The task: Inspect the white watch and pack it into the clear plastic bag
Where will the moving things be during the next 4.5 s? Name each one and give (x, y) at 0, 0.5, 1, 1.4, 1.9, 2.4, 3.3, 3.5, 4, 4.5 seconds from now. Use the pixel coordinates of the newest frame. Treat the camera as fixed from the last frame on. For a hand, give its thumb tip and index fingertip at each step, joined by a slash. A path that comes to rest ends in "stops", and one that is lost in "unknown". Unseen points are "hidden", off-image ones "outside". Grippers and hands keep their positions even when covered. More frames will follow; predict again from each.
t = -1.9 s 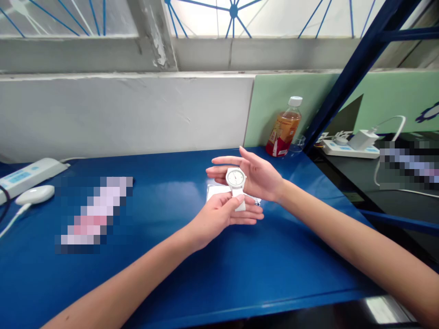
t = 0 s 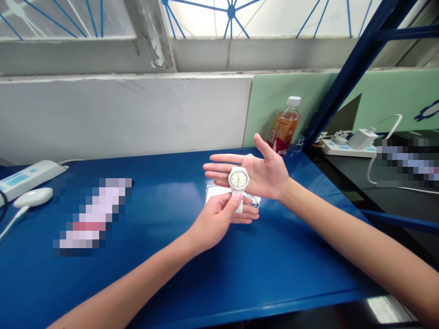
white wristwatch: (239, 181) (228, 172) (250, 183) (258, 184) (248, 192) (243, 193) (241, 193) hidden hidden hidden
clear plastic bag with white insert: (222, 193) (222, 193) (235, 199) (239, 195) (235, 196) stops
left hand: (249, 191)/(255, 204) (223, 184)/(227, 172) (241, 214)/(238, 183) (241, 208)/(237, 190) (238, 209)/(233, 187) (233, 209)/(228, 187) stops
right hand: (250, 135)/(213, 160) (246, 166)/(232, 163) (258, 178)/(252, 178) (267, 177)/(260, 180) (252, 185)/(253, 178) (251, 198)/(246, 197) (249, 197)/(244, 198) (241, 199)/(235, 194) (242, 194)/(235, 180) (253, 188)/(246, 181)

